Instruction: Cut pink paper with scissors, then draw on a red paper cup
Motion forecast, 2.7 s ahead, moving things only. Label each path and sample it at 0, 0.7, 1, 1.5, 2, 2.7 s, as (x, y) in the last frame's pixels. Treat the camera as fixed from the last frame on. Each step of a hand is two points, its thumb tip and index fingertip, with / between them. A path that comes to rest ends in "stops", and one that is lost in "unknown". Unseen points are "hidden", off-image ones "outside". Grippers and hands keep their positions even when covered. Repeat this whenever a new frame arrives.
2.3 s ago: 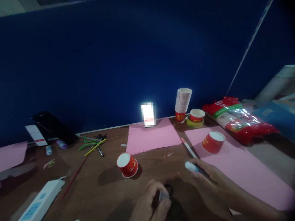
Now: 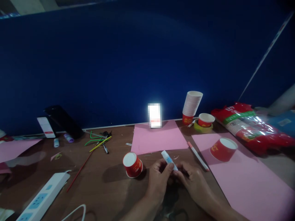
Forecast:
white and blue glue stick: (170, 161) (169, 160) (173, 158) (192, 144) (177, 155) (181, 153)
left hand: (172, 163)/(171, 163) (171, 162)/(173, 162) (175, 166)/(173, 158) (171, 169)/(172, 169) (157, 158)/(155, 147) (143, 160)/(119, 149)
right hand: (173, 169)/(173, 173) (173, 167)/(173, 173) (177, 161)/(176, 165) (194, 146)/(191, 149) (182, 156)/(173, 158) (184, 155)/(179, 158)

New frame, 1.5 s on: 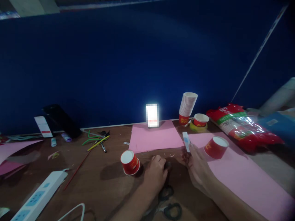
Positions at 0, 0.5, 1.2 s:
white and blue glue stick: (187, 142) (172, 152) (176, 150)
left hand: (167, 167)/(168, 166) (154, 156)/(152, 146) (140, 157)/(117, 146)
right hand: (189, 144)/(186, 147) (177, 154)/(169, 155) (178, 152)/(175, 155)

